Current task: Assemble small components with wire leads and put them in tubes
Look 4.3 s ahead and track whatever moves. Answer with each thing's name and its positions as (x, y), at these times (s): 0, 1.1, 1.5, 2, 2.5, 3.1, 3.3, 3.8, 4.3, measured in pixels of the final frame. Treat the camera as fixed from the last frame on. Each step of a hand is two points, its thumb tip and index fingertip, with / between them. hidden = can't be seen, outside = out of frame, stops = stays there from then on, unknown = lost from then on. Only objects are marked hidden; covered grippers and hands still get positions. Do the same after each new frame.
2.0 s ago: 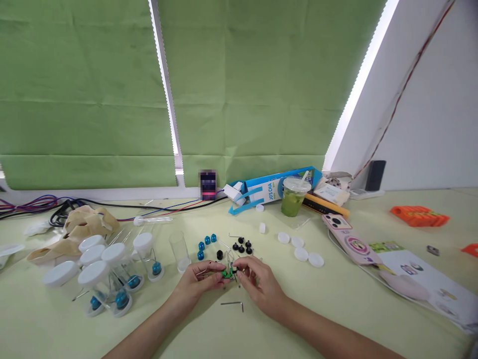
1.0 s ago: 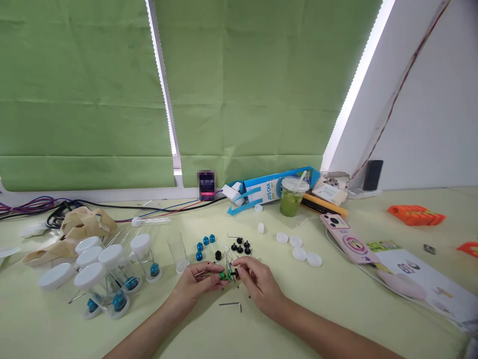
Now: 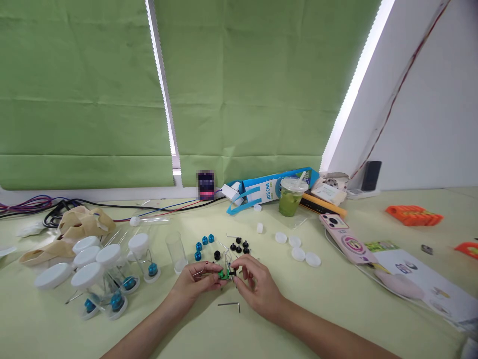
right hand: (238, 279)/(232, 270) (244, 268)/(233, 266) (243, 284)/(233, 266) (239, 279)/(232, 268) (238, 278)/(230, 272) (239, 282)/(233, 272) (238, 280)/(232, 273) (237, 278)/(229, 275) (240, 284)/(231, 274)

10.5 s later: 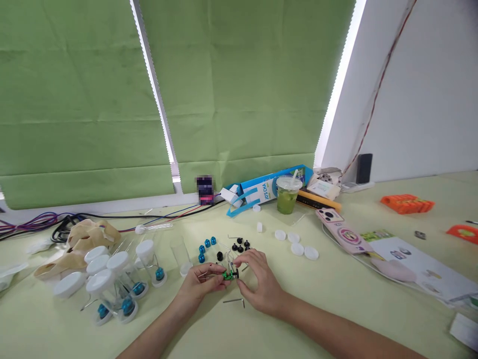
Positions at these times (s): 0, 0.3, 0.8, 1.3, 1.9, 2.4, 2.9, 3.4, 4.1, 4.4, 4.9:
right hand: (246, 281)/(236, 267) (245, 281)/(236, 268) (244, 278)/(236, 268) (242, 276)/(236, 265) (242, 274)/(236, 265) (243, 279)/(236, 265) (244, 277)/(236, 267) (242, 277)/(236, 268) (241, 274)/(236, 268) stops

